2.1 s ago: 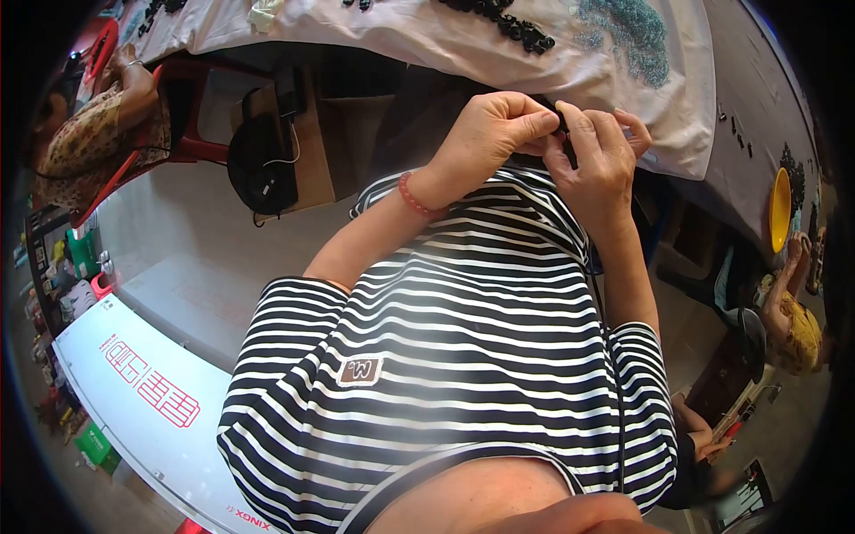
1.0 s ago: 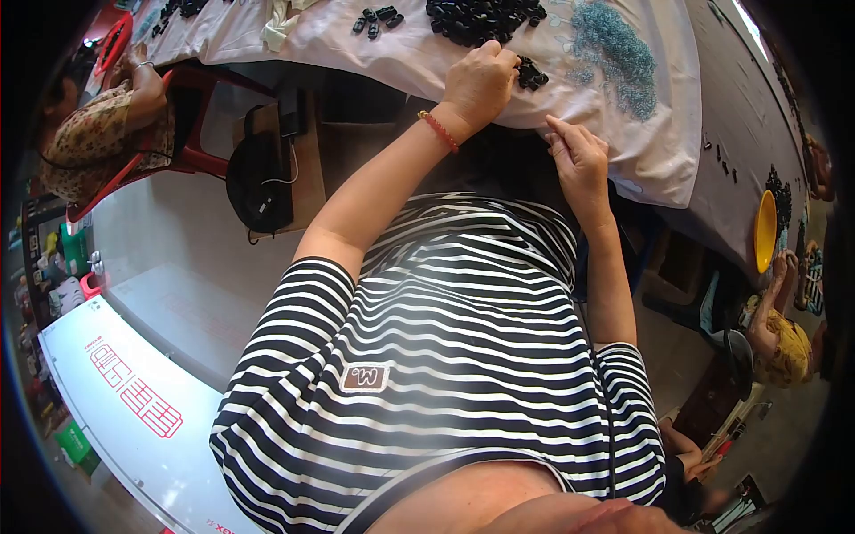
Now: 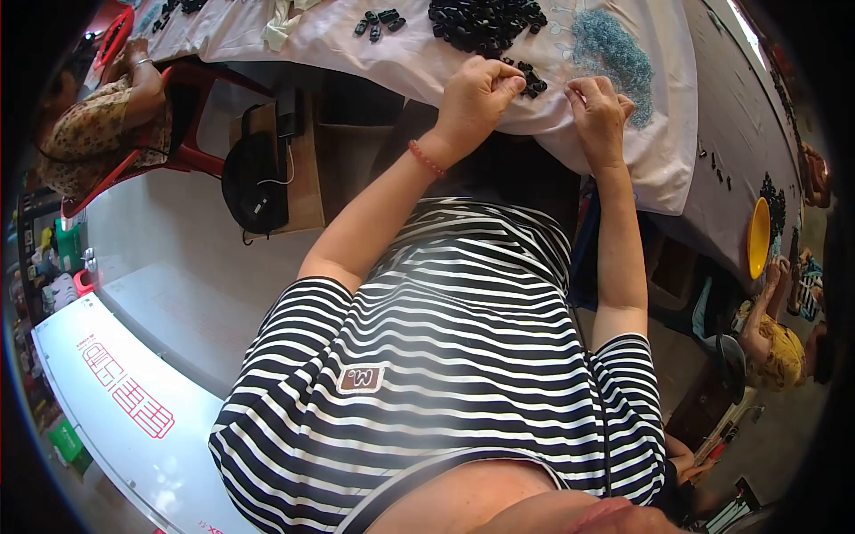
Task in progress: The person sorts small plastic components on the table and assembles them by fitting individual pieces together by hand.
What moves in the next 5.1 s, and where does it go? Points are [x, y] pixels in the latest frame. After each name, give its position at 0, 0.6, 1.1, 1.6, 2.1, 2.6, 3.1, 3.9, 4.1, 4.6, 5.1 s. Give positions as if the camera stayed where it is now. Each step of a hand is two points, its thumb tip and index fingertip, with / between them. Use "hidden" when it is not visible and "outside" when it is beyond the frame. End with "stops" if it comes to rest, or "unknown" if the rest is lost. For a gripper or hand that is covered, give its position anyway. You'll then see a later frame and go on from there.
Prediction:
black plastic cord-lock housing: hidden [532, 128] [535, 126] [542, 134] [544, 136] [545, 137] [535, 130] [534, 126] [532, 125] [542, 130] [547, 135]
small black plastic plunger: hidden hidden hidden hidden hidden hidden hidden hidden hidden [566, 96] [563, 115]
tiny bluish metal spring: hidden hidden hidden [576, 118] [553, 131] hidden hidden hidden hidden hidden hidden
left hand: [522, 83]/[516, 80] [523, 116]/[538, 125] [523, 116]/[543, 122] [533, 126]/[551, 131] [536, 130]/[548, 133] [534, 131]/[549, 136] [524, 121]/[543, 127] [520, 118]/[540, 125] [519, 117]/[539, 124] [529, 119]/[551, 120] [540, 127]/[557, 120]
right hand: [569, 92]/[571, 87] [577, 90]/[572, 83] [578, 93]/[577, 83] [580, 121]/[582, 109] [557, 132]/[556, 120] [567, 112]/[565, 98] [538, 96]/[542, 91] [531, 95]/[535, 88] [532, 96]/[537, 89] [568, 100]/[569, 95] [568, 119]/[567, 105]

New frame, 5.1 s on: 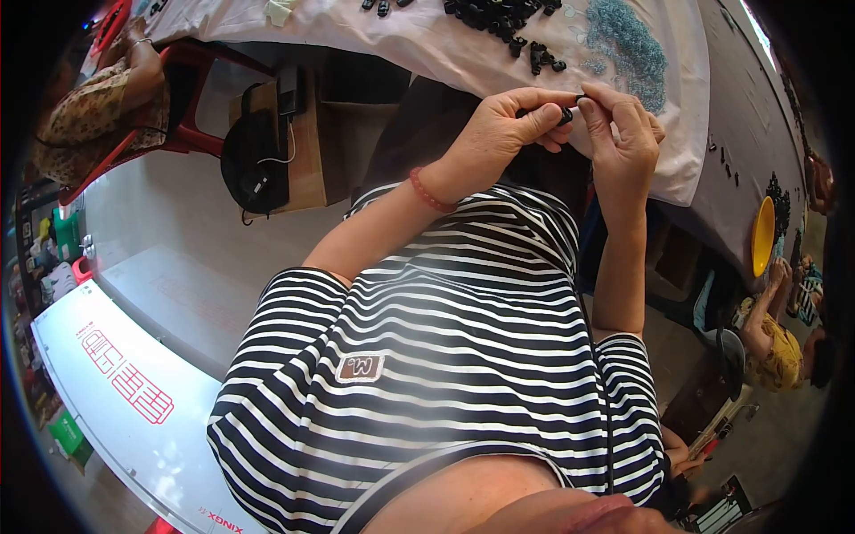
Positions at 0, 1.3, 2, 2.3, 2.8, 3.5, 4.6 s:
small black plastic plunger: [581, 97] [578, 107] [569, 111] [568, 113] [571, 116] [573, 115] [568, 121]
left hand: [557, 108]/[573, 102] [557, 110]/[567, 106] [555, 113]/[559, 111] [557, 114]/[561, 114] [561, 117]/[564, 115] [561, 117]/[563, 115] [555, 119]/[562, 122]
right hand: [586, 101]/[586, 87] [582, 108]/[584, 97] [574, 110]/[574, 102] [573, 112]/[574, 103] [576, 117]/[574, 106] [580, 116]/[575, 106] [553, 140]/[573, 116]

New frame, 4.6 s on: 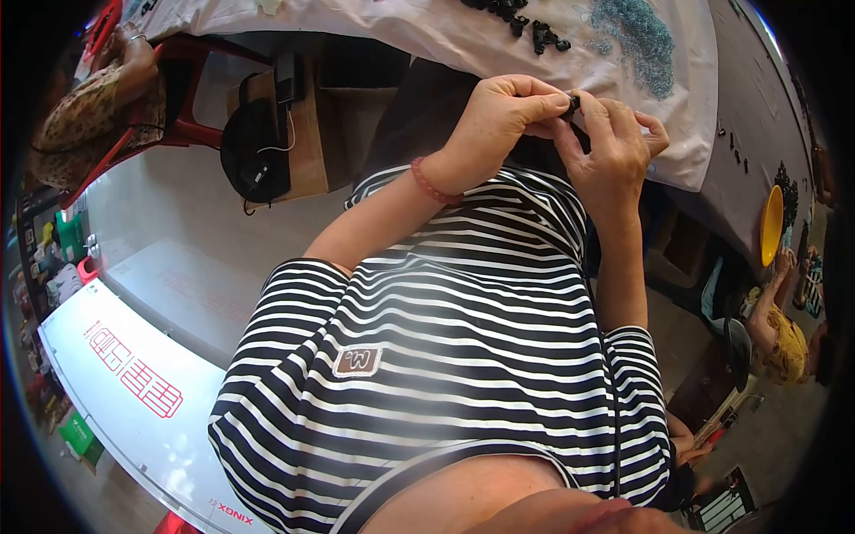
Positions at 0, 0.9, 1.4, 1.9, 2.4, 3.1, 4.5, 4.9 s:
black plastic cord-lock housing: [570, 108] [574, 115] [572, 117] [569, 119] [575, 121] [579, 132] [579, 120] [579, 120]
small black plastic plunger: [574, 100] [577, 108] [574, 107] [574, 110] [579, 113] [583, 128] [587, 112] [586, 113]
left hand: [561, 99]/[568, 102] [567, 111]/[564, 114] [569, 107]/[573, 114] [560, 104]/[562, 122] [567, 112]/[566, 124] [571, 124]/[572, 126] [570, 115]/[576, 117] [569, 114]/[575, 118]
right hand: [559, 120]/[579, 95] [562, 124]/[581, 103] [563, 124]/[578, 101] [566, 124]/[579, 100] [565, 127]/[580, 104] [588, 127]/[585, 115] [590, 115]/[585, 99] [590, 115]/[582, 101]

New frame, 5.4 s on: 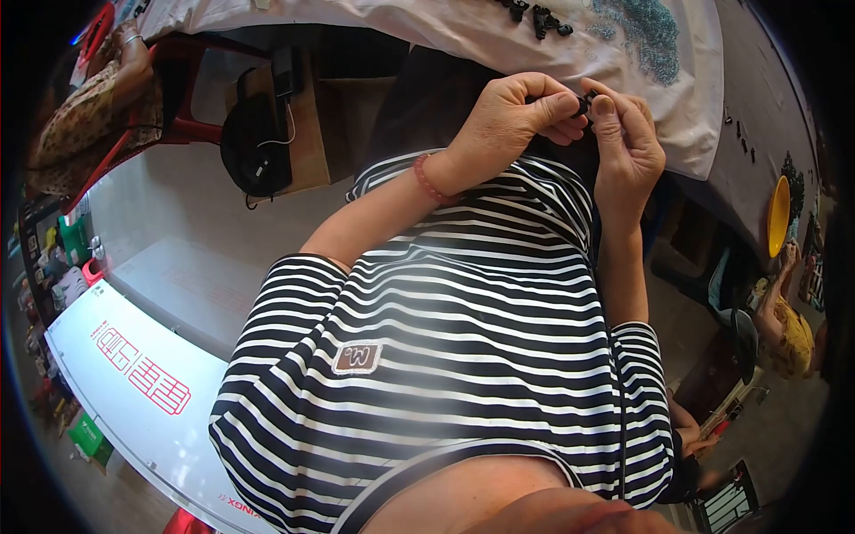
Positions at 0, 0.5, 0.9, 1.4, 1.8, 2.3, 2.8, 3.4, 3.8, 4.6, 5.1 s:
black plastic cord-lock housing: [583, 105] [579, 103] [582, 102] [580, 102] [580, 101] [578, 105] [575, 99] [576, 111] [577, 116] [573, 118] [574, 126]
small black plastic plunger: [589, 99] [585, 95] [593, 95] [588, 95] [587, 94] [583, 97] [580, 93] [580, 103] [586, 108] [579, 110] [576, 118]
left hand: [571, 98]/[578, 105] [570, 95]/[577, 106] [571, 93]/[580, 102] [570, 96]/[577, 101] [570, 95]/[579, 101] [568, 97]/[576, 105] [566, 96]/[573, 103] [565, 95]/[571, 111] [568, 98]/[576, 116] [565, 102]/[569, 116] [565, 112]/[566, 128]
right hand: [597, 99]/[588, 82] [592, 96]/[583, 82] [601, 98]/[592, 81] [595, 97]/[585, 80] [592, 95]/[584, 80] [587, 99]/[580, 86] [569, 106]/[578, 75] [560, 123]/[580, 90] [563, 124]/[587, 93] [563, 128]/[580, 97] [564, 142]/[579, 106]

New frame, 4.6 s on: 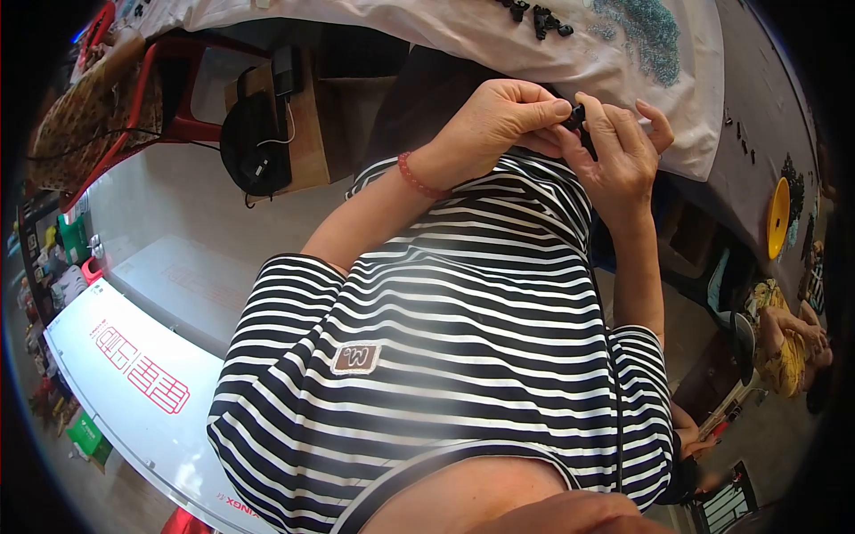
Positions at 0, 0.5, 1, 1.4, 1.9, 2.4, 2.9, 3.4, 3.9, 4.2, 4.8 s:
left hand: [565, 103]/[568, 117] [565, 113]/[565, 129] [570, 114]/[573, 128] [568, 117]/[571, 130] [570, 84]/[575, 96] [539, 20]/[548, 30] [553, 23]/[551, 29] [551, 27]/[552, 28] [548, 26]/[551, 32] [545, 19]/[550, 28] [537, 7]/[546, 15]
right hand: [563, 129]/[580, 98] [564, 143]/[578, 107] [558, 142]/[575, 107] [556, 142]/[573, 110] [576, 98]/[576, 77] [571, 18]/[566, 10] [561, 12]/[555, 4] outside outside outside outside

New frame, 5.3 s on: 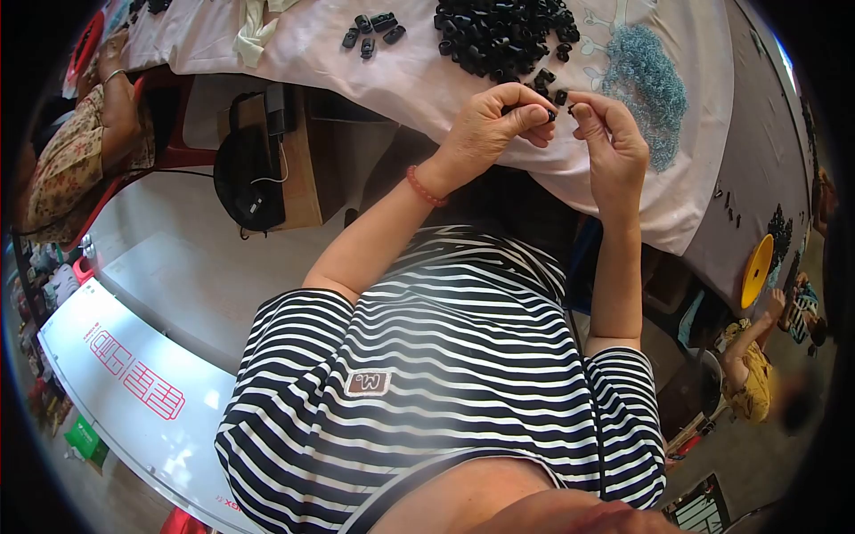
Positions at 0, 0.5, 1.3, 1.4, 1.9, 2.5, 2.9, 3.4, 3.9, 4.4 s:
black plastic cord-lock housing: [552, 116] [553, 122] [552, 124] [552, 125] [553, 126] [556, 126] [558, 129] [556, 143] [555, 148] [557, 152]
small black plastic plunger: [572, 109] [565, 117] [557, 118] [557, 119] [556, 120] [560, 120] [562, 123] [561, 134] [559, 138] hidden
left hand: [542, 110]/[552, 109] [545, 114]/[552, 119] [544, 118]/[548, 121] [545, 116]/[549, 122] [546, 120]/[549, 125] [550, 118]/[553, 126] [553, 118]/[556, 129] [553, 129]/[552, 144] [555, 136]/[552, 153] [555, 137]/[559, 149]
right hand: [577, 107]/[577, 95] [568, 120]/[570, 110] [560, 122]/[560, 111] [559, 122]/[560, 114] [559, 125]/[559, 116] [554, 132]/[561, 114] [546, 144]/[564, 122] [552, 148]/[563, 134] [548, 155]/[560, 148] [546, 155]/[561, 139]

